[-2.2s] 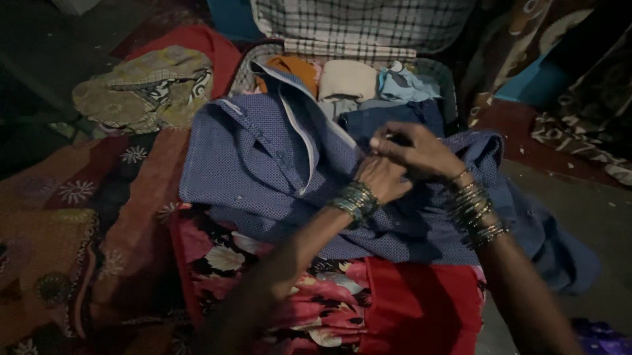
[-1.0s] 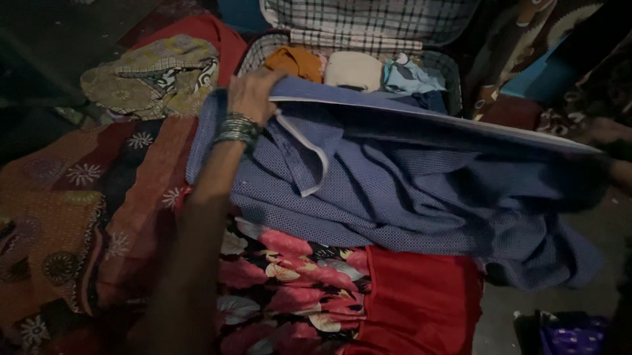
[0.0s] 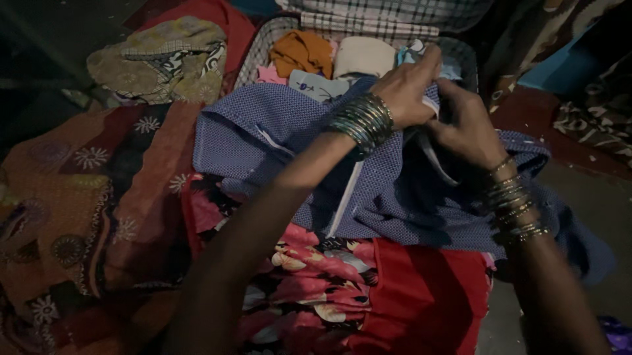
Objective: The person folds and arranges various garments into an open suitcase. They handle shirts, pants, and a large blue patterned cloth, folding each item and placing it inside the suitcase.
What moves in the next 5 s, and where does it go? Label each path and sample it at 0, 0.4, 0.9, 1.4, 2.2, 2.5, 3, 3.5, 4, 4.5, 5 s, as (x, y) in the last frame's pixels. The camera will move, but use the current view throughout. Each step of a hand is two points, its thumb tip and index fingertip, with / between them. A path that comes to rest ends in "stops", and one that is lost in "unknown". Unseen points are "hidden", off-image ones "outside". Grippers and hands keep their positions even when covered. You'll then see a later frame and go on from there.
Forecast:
large blue patterned cloth: (385, 177) (386, 169) (370, 168) (384, 182) (379, 190) (381, 181) (386, 179) stops
left hand: (424, 108)/(436, 64) (350, 75)/(365, 49) (236, 27)/(235, 24) (343, 61)/(347, 75) (351, 110)/(350, 115) (341, 127)/(343, 109) (354, 129)/(362, 109) (353, 130)/(363, 113) (356, 135)/(364, 121) (357, 136)/(367, 121) (393, 125)/(375, 103)
right hand: (423, 125)/(431, 81) (475, 91)/(452, 57) (413, 147)/(397, 136) (342, 236)/(338, 212) (374, 145)/(343, 127) (371, 123)/(361, 118) (376, 116)/(373, 103) (376, 119)/(371, 96) (376, 126)/(364, 109) (378, 123)/(370, 113) (386, 106)/(385, 98)

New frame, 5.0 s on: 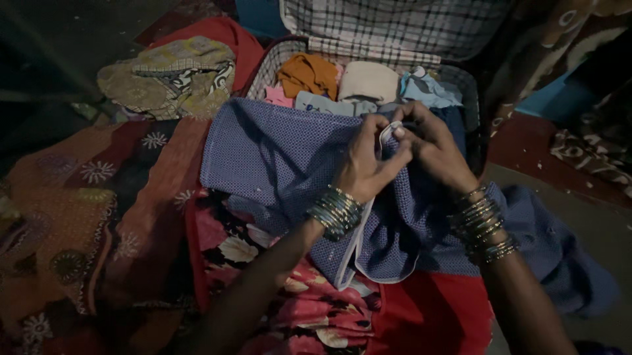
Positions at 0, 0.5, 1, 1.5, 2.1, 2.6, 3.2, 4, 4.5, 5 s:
large blue patterned cloth: (397, 205) (398, 205) (390, 198) (401, 207) (393, 214) (380, 237) (425, 195) (617, 199) (561, 196) (625, 137)
left hand: (402, 151)/(385, 130) (383, 133)/(379, 123) (360, 122)/(359, 112) (412, 175)/(421, 162) (466, 260)/(482, 252) (375, 233)/(391, 206) (447, 118)/(457, 100) outside outside outside
right hand: (395, 133)/(394, 126) (397, 142)/(397, 118) (450, 164)/(434, 136) (519, 173)/(516, 142) (360, 179)/(329, 183) (336, 208)/(318, 208) (513, 63)/(502, 38) outside outside outside

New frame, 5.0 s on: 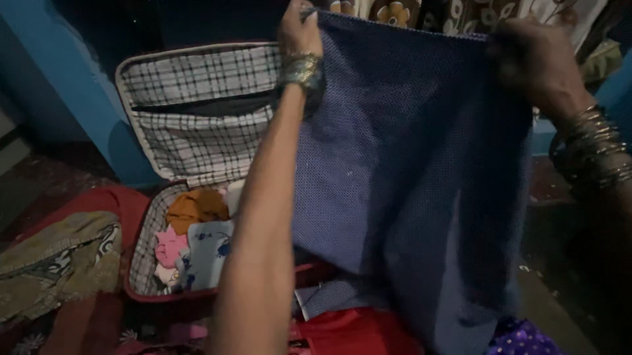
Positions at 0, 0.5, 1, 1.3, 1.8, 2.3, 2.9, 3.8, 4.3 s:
large blue patterned cloth: (410, 173) (362, 207) (347, 229) (347, 233) (344, 246) (346, 255) (351, 255) (359, 258) (363, 254)
left hand: (313, 2)/outside (248, 67)/(244, 62) (221, 125)/(220, 122) (216, 145)/(220, 139) (215, 169)/(223, 170) (316, 187)/(314, 172) (313, 182)/(314, 176) (273, 231)/(270, 224) (275, 239)/(271, 232)
right hand: (513, 39)/(506, 31) (404, 111)/(400, 99) (353, 132)/(352, 120) (342, 144)/(337, 132) (344, 182)/(328, 168) (332, 191)/(320, 172) (329, 182)/(328, 165) (361, 249)/(364, 241) (385, 212)/(372, 194)

